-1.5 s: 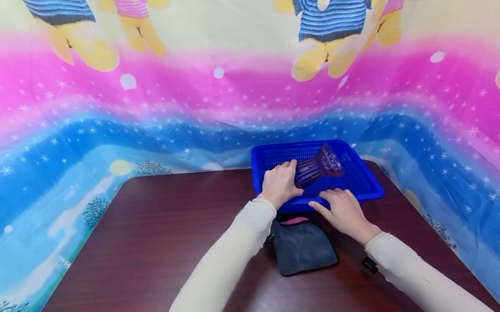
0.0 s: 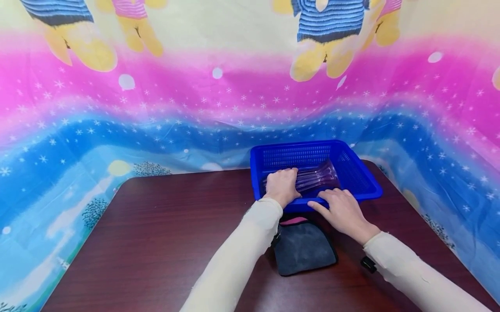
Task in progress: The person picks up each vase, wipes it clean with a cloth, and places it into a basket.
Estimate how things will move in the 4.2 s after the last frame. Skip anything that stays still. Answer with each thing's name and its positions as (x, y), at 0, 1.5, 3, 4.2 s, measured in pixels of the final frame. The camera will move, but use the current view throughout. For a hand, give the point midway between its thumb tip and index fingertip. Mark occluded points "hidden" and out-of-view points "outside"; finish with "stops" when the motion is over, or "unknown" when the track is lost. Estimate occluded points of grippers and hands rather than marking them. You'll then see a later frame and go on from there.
left hand: (303, 184) (305, 187) (306, 182) (285, 184)

